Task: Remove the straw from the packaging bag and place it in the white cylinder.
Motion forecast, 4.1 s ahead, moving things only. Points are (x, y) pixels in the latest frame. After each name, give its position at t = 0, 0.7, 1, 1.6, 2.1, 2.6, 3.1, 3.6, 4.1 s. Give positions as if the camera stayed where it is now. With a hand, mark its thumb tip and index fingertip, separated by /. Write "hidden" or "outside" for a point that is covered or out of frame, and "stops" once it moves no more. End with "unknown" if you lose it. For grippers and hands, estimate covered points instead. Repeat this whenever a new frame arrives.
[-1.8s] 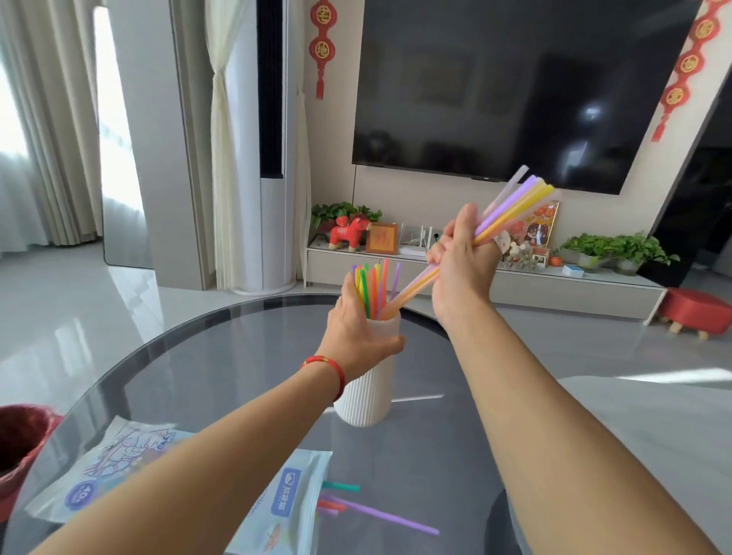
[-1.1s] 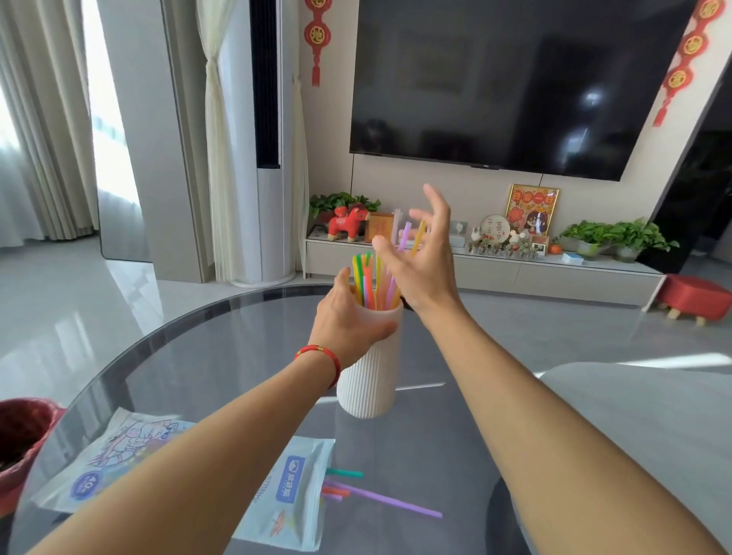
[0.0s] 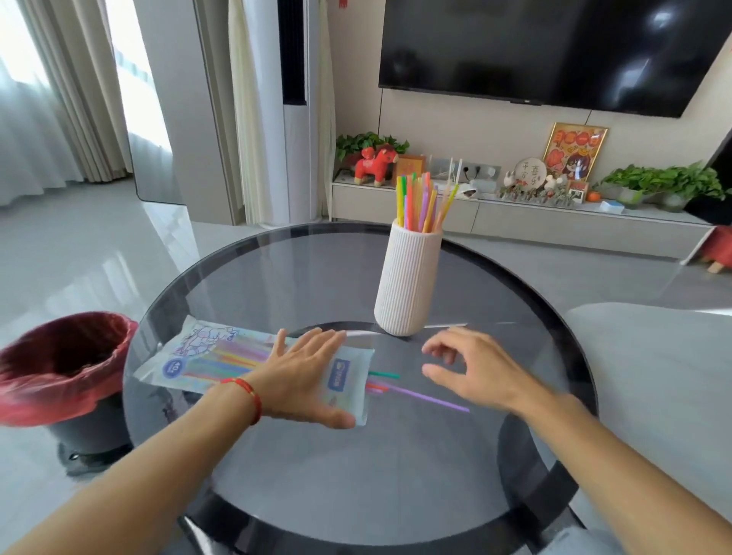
plastic straw packaging bag: (254, 368) (265, 376) (270, 372) (275, 374) (270, 376) (256, 377) (262, 379) stops
bunch of multicolored straws: (372, 387) (330, 378) (319, 375) (324, 374) (341, 377) (417, 379) (408, 386) (452, 361) (542, 323)
left hand: (353, 420)/(344, 330) (363, 417)/(367, 333) (364, 411)/(373, 332) (364, 406)/(373, 332) (362, 404)/(368, 330) (351, 417)/(360, 338) (409, 380)/(407, 378) (434, 362)/(437, 364) (398, 394)/(388, 350)
right hand: (426, 370)/(428, 356) (382, 391)/(384, 367) (370, 388)/(362, 379) (375, 382)/(362, 381) (377, 391)/(381, 371) (457, 386)/(450, 376) (438, 408)/(435, 392) (446, 348)/(437, 374) (538, 302)/(516, 322)

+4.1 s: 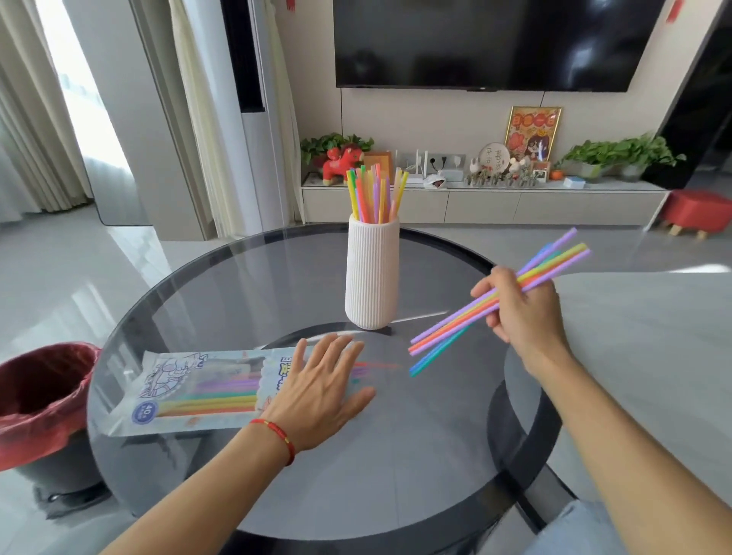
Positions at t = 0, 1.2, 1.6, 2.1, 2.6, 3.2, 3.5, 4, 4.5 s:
plastic straw packaging bag: (234, 389) (234, 389) (234, 389) (234, 389) (234, 389) (240, 386) (248, 389) stops
bunch of multicolored straws: (499, 298) (423, 147) (385, 180) (379, 183) (375, 217) hidden hidden hidden hidden
bunch of purple, teal and pink straws: (286, 380) (286, 380) (286, 380) (286, 380) (286, 380) (286, 380) (293, 377) (323, 378) (329, 378)
left hand: (371, 385)/(359, 344) (342, 354)/(341, 326) (343, 351)/(341, 318) (340, 353)/(340, 321) (358, 382)/(343, 324) (337, 410)/(331, 320) (342, 408)/(344, 325) (342, 412)/(341, 330) (346, 413)/(345, 330)
right hand: (494, 278)/(476, 299) (408, 151)/(403, 173) (369, 147)/(390, 85) (379, 98)/(395, 56) (372, 163)/(368, 161) (374, 381)/(369, 348) (366, 371)/(354, 357) (389, 374)/(374, 366) (373, 382)/(367, 370)

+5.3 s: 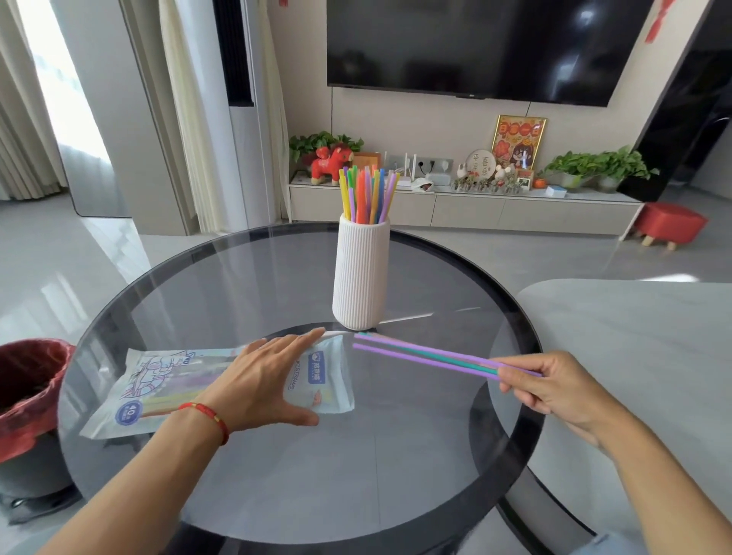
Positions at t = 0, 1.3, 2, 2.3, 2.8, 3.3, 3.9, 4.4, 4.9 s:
plastic straw packaging bag: (224, 385) (226, 385) (226, 385) (226, 385) (226, 385) (226, 385) (233, 380) (231, 342) (239, 281)
bunch of purple, teal and pink straws: (446, 359) (400, 296) (467, 137) (405, 145) (362, 194) hidden hidden hidden hidden
bunch of yellow, blue, red and purple straws: (206, 398) (210, 388) (210, 388) (210, 388) (210, 388) (210, 388) (214, 364) (217, 344) (265, 302)
left hand: (319, 422)/(320, 326) (407, 331)/(417, 349) (349, 227)/(337, 181) (350, 230)/(339, 191) (319, 236)/(316, 185) (316, 304)/(318, 266) (320, 400)/(334, 315) (327, 394)/(346, 323) (331, 369)/(344, 303)
right hand: (500, 373)/(486, 361) (385, 306)/(387, 309) (449, 137)/(440, 151) (388, 158)/(394, 174) (361, 177)/(359, 112) (365, 192)/(357, 134) (361, 370)/(356, 365) (345, 395)/(328, 362) (328, 358)/(324, 347)

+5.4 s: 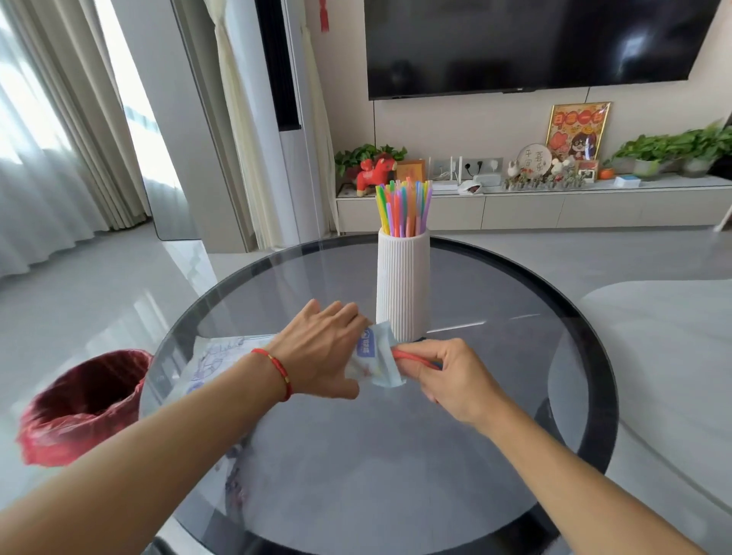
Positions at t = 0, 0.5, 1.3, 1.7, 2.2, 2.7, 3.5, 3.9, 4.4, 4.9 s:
plastic straw packaging bag: (286, 364) (270, 382) stops
bunch of yellow, blue, red and purple straws: (355, 355) (471, 358) (433, 351) (487, 283) (449, 310) (530, 148) (416, 176) (407, 211) hidden hidden
left hand: (360, 384)/(357, 334) (332, 416)/(355, 331) (448, 342)/(446, 354) (496, 290)/(477, 329) (470, 361)/(475, 368) (422, 249)/(373, 193) (430, 240)/(397, 224) (428, 245)/(397, 227) (429, 252)/(395, 228) (275, 364)/(266, 340)
right hand: (396, 357)/(383, 347) (522, 366)/(509, 358) (516, 375)/(491, 367) (519, 283)/(498, 263) (418, 290)/(440, 327) (521, 105)/(531, 150) (393, 172)/(396, 180) (396, 130)/(379, 104) (393, 187)/(388, 160) (398, 347)/(395, 349)

